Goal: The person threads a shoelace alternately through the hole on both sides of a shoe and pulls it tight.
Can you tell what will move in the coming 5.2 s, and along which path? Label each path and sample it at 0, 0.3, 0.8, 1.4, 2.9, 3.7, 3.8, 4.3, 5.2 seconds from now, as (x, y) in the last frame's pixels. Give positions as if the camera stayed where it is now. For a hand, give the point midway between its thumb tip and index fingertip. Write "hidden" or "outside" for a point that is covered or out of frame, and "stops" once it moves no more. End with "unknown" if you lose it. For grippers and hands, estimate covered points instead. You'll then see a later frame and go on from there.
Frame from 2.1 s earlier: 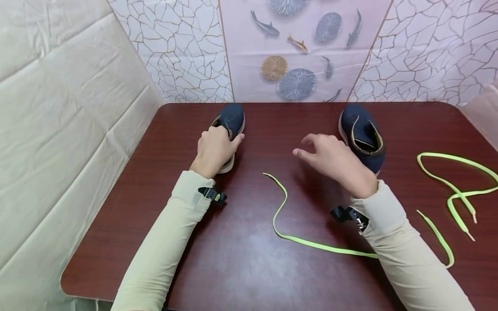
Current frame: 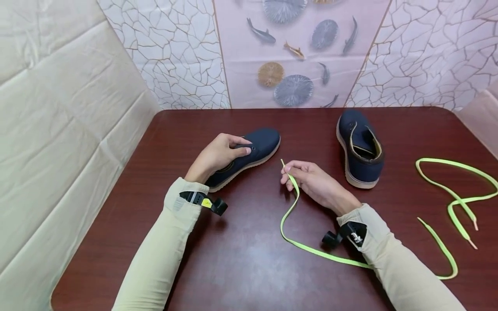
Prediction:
navy blue shoe: (245, 156) (245, 158) (258, 164) (261, 167) (264, 169) (266, 168) (265, 167) (263, 169) (262, 175)
neon green shoelace: (349, 262) (354, 263) (357, 265) (351, 271) (350, 271) (349, 274) (349, 274) (346, 274) (319, 266)
left hand: (256, 148) (257, 150) (269, 158) (273, 162) (275, 163) (279, 173) (279, 173) (280, 173) (274, 159)
right hand: (288, 171) (293, 167) (293, 170) (280, 180) (278, 183) (279, 184) (280, 182) (283, 173) (284, 176)

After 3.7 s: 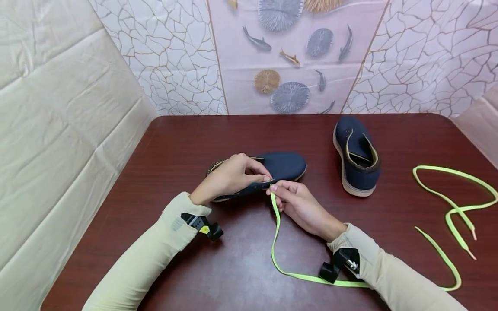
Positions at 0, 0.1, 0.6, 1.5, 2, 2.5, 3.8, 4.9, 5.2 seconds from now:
navy blue shoe: (261, 175) (260, 174) (258, 176) (257, 182) (256, 181) (254, 181) (257, 194) stops
neon green shoelace: (345, 284) (345, 284) (342, 283) (314, 276) (313, 258) (305, 235) (299, 229) stops
left hand: (274, 180) (275, 179) (276, 180) (269, 166) (264, 154) (252, 136) (236, 120) (270, 144) (273, 159)
right hand: (274, 191) (276, 189) (279, 179) (280, 183) (276, 177) (276, 180) (279, 184) (273, 153) (277, 154)

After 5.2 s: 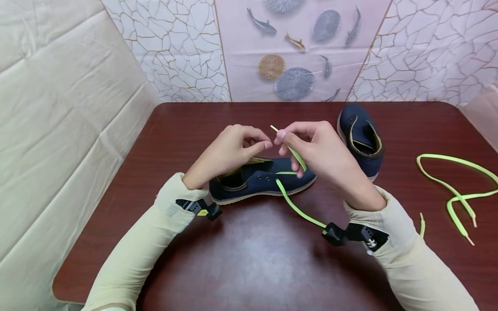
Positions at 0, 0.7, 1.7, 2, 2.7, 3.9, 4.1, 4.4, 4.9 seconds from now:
neon green shoelace: (301, 213) (300, 213) (298, 212) (298, 213) (298, 213) (295, 210) stops
left hand: (276, 146) (272, 161) (268, 151) (268, 151) (267, 153) (268, 145) (266, 139) (262, 129) (257, 119)
right hand: (281, 141) (285, 154) (278, 163) (276, 162) (274, 164) stops

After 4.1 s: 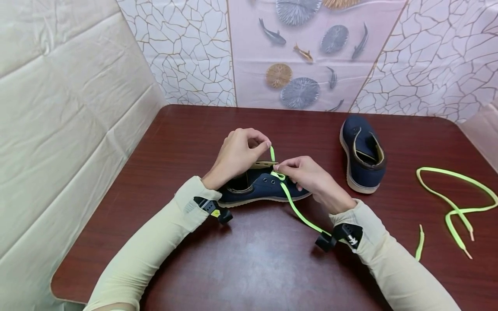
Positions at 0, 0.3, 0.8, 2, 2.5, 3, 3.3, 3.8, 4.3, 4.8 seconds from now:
neon green shoelace: (300, 216) (299, 214) (299, 213) (292, 204) (289, 197) stops
left hand: (274, 145) (270, 135) (267, 125) (252, 105) (245, 95) (260, 109) (283, 137) (286, 160) (279, 168) (273, 170)
right hand: (279, 170) (279, 171) (278, 173) (280, 174) (282, 175) (286, 160) (283, 154) (289, 162) (284, 163) (282, 168)

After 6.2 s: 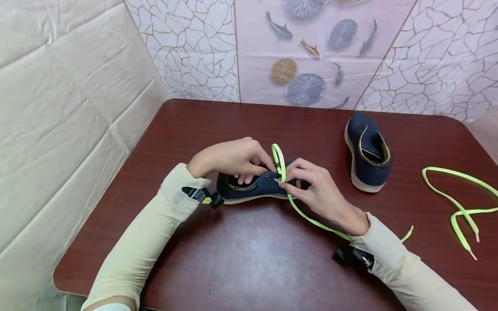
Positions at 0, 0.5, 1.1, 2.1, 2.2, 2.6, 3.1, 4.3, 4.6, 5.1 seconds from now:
left hand: (275, 173) (276, 178) (267, 170) (256, 150) (255, 149) (255, 144) (256, 140) (272, 136) (275, 135) (269, 157)
right hand: (285, 186) (285, 185) (283, 184) (282, 183) (282, 183) (285, 183) (288, 186) (284, 149) (276, 148) (279, 145)

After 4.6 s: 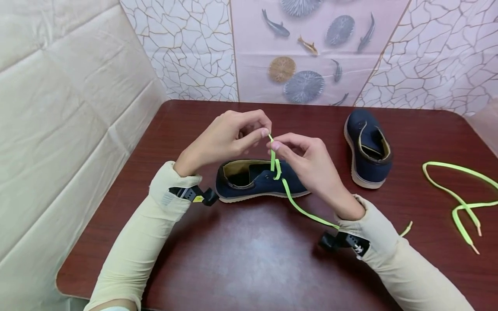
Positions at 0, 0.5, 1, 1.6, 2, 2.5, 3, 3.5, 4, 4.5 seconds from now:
neon green shoelace: (289, 194) (288, 195) (288, 194) (288, 195) (288, 194) (288, 193) (288, 192) (286, 189) (286, 186) (285, 185)
left hand: (273, 134) (268, 156) (266, 160) (272, 159) (263, 144) (263, 151) (267, 161) (265, 162) (264, 159) (257, 146)
right hand: (275, 147) (278, 144) (277, 150) (273, 156) (281, 155) (279, 159) (280, 154) (280, 150) (282, 147) (280, 160)

